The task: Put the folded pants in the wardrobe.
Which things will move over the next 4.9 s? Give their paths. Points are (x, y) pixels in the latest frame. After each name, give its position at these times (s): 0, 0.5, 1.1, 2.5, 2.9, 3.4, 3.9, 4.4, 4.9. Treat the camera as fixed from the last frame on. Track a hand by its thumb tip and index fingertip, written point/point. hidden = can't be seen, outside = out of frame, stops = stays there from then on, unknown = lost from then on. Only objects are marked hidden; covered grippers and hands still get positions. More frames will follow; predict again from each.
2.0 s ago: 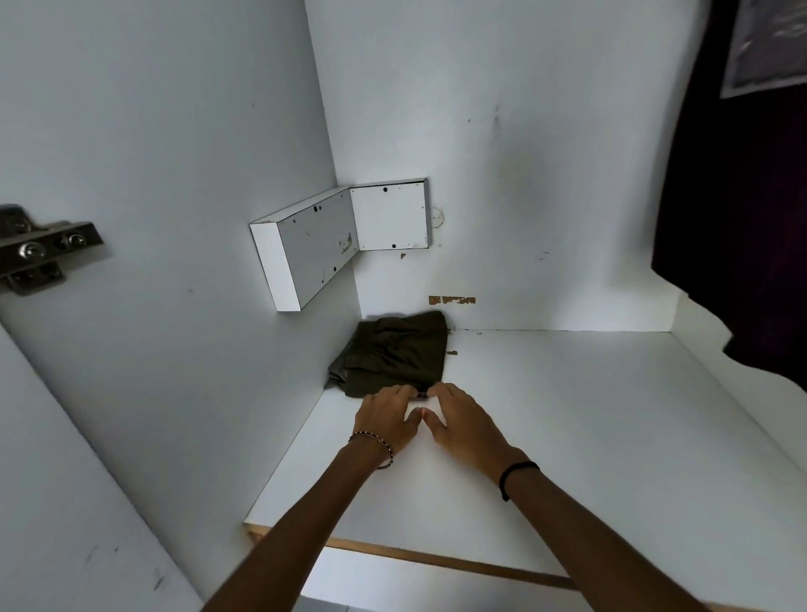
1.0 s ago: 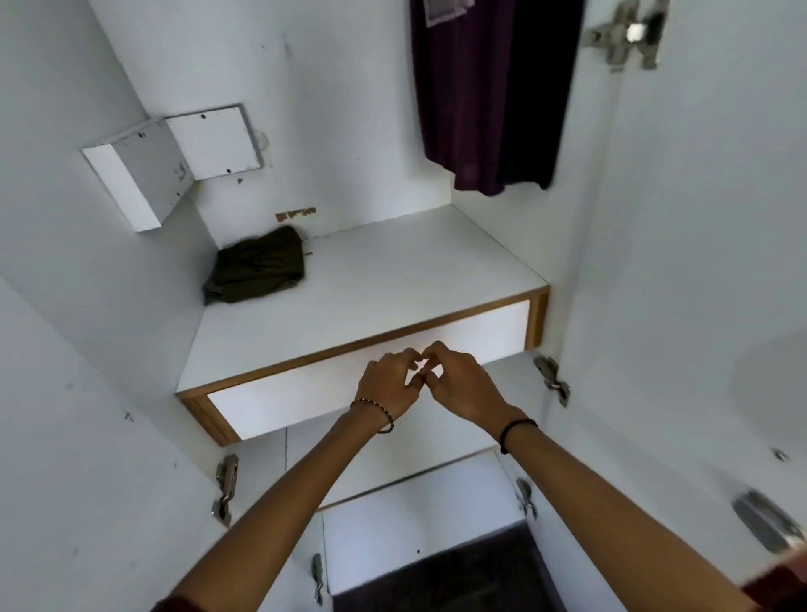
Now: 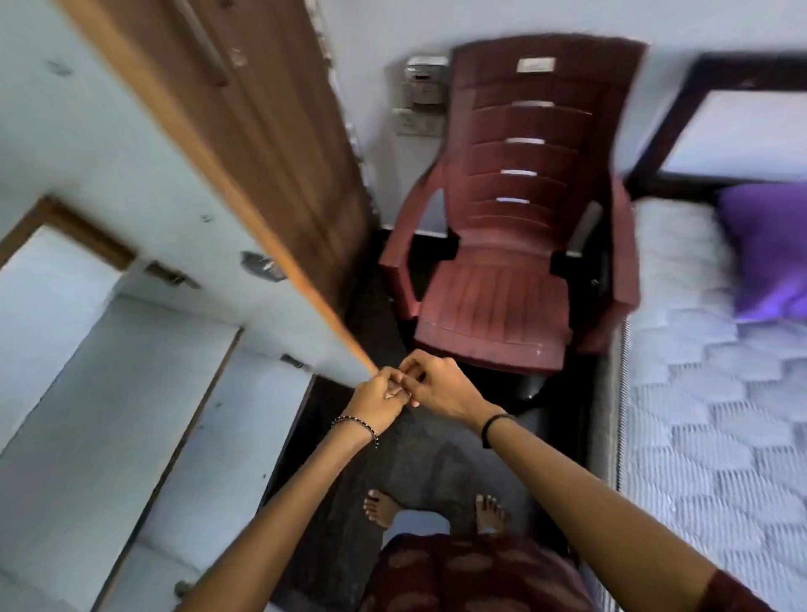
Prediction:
left hand: (408, 392)/(403, 384) (593, 411)/(596, 405) (775, 582)/(775, 554) outside outside outside outside outside outside
right hand: (396, 378)/(400, 377) (593, 396)/(595, 397) (790, 558)/(786, 555) outside outside outside outside outside outside

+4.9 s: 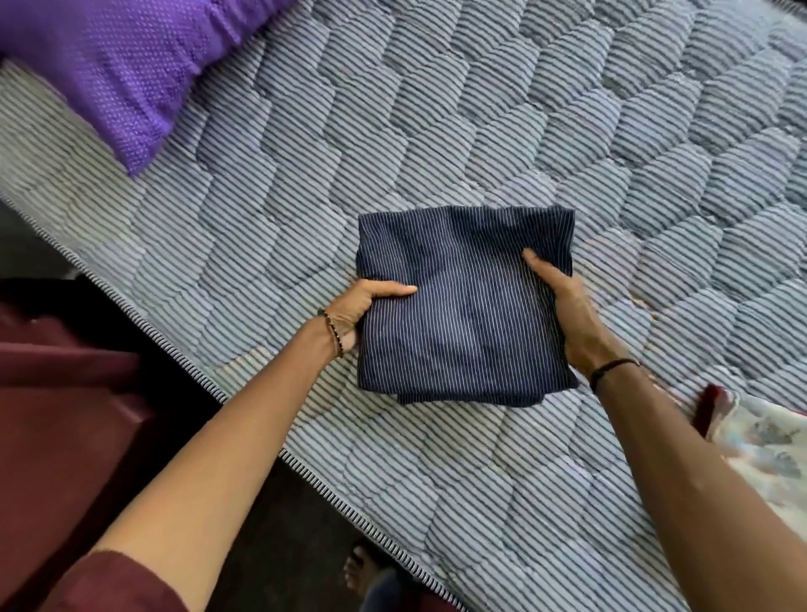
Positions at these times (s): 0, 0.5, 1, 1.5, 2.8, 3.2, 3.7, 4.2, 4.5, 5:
navy pinstriped folded pants: (464, 305) (275, 451) outside hidden hidden hidden hidden hidden hidden hidden
left hand: (412, 301)/(419, 296) (250, 439)/(261, 424) outside unknown
right hand: (525, 255)/(507, 256) (378, 323)/(369, 323) outside unknown

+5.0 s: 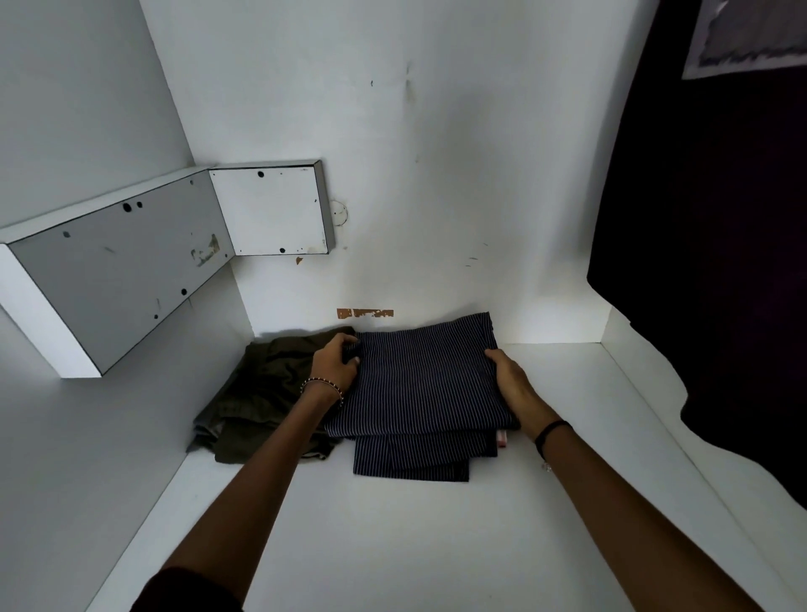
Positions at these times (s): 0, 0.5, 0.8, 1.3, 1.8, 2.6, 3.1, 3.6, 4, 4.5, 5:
left hand: (355, 359)/(353, 341) (429, 382)/(420, 361) (435, 400)/(428, 368) (421, 400)/(411, 378) (353, 386)/(338, 403) (350, 372)/(340, 373) (411, 427)/(402, 383) (412, 433)/(406, 410) (428, 576)/(424, 531) outside outside
right hand: (487, 351)/(477, 361) (446, 357)/(459, 328) (445, 374)/(462, 354) (450, 388)/(463, 366) (451, 397)/(462, 377) (454, 396)/(462, 377) (453, 397)/(460, 376) (450, 439)/(457, 424) (452, 591)/(468, 547) outside outside

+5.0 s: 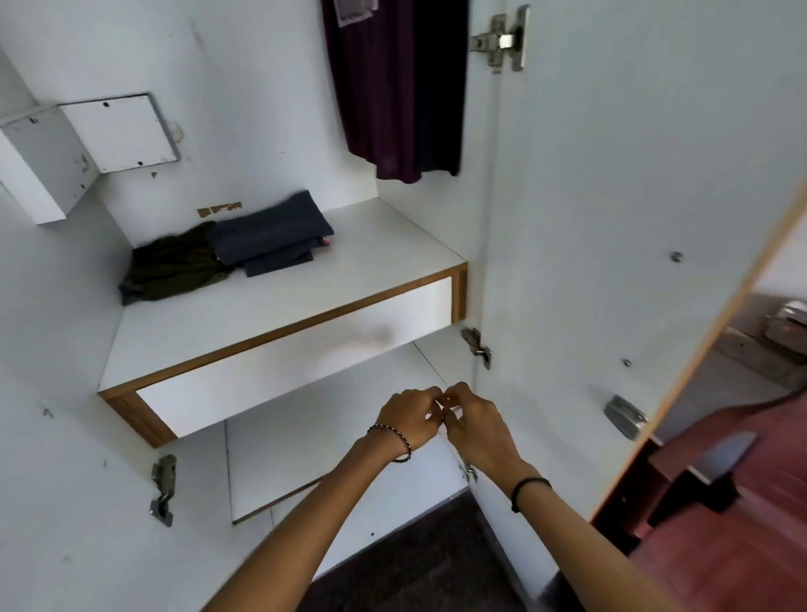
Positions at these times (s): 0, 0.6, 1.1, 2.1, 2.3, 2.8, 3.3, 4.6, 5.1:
left hand: (438, 414)/(446, 404) (587, 582)/(588, 557) outside outside unknown
right hand: (450, 414)/(449, 399) (598, 579)/(594, 561) outside outside unknown

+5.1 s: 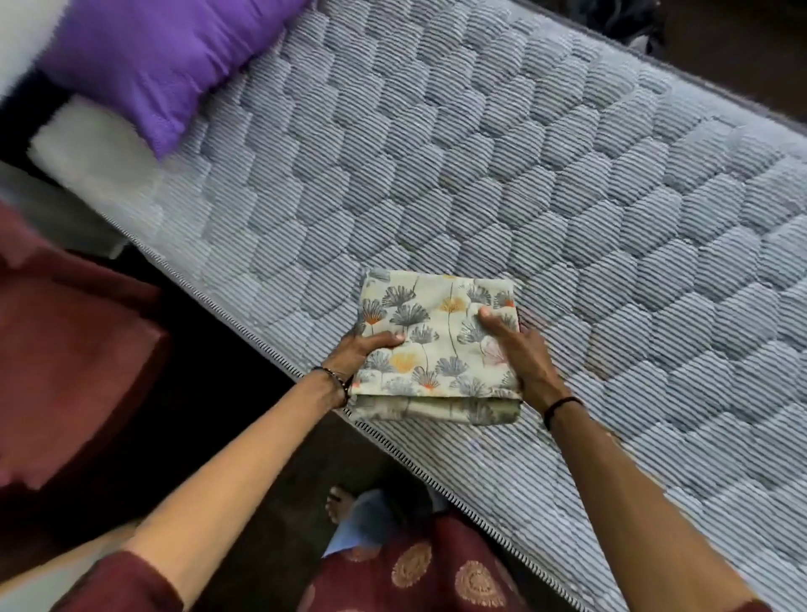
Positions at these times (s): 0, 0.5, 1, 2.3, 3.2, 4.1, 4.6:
cream floral folded garment: (436, 343) (232, 416) outside hidden hidden hidden hidden
left hand: (411, 340)/(404, 328) (164, 448)/(176, 411) outside unknown
right hand: (479, 317)/(472, 326) (246, 373)/(254, 371) outside unknown

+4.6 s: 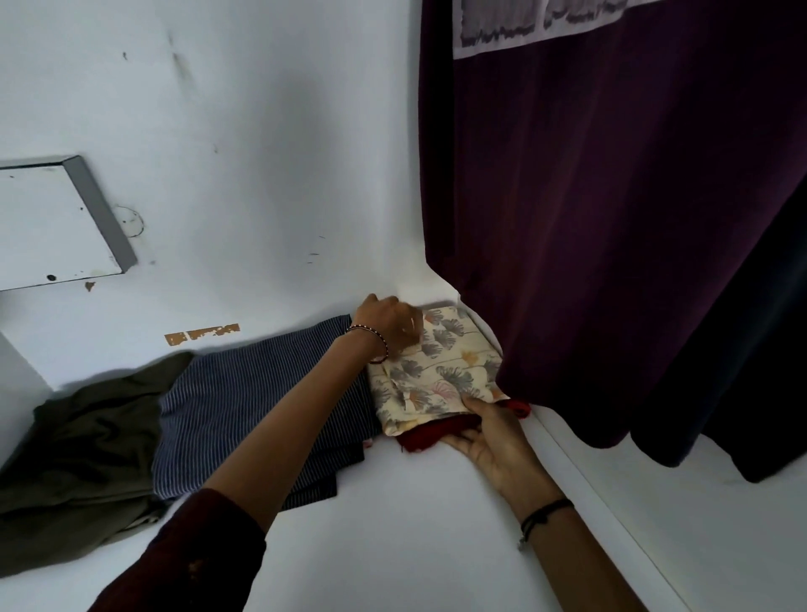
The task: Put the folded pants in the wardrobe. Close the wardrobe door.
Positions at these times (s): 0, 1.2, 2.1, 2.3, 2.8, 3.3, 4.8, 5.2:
left hand: (416, 329)/(416, 326) (348, 369)/(334, 341) (345, 379)/(338, 369) (341, 386)/(340, 387) (338, 458)/(341, 441) outside unknown
right hand: (456, 399)/(452, 395) (399, 373)/(416, 353) (398, 377)/(407, 381) (384, 382)/(386, 389) (368, 467)/(370, 465) outside unknown

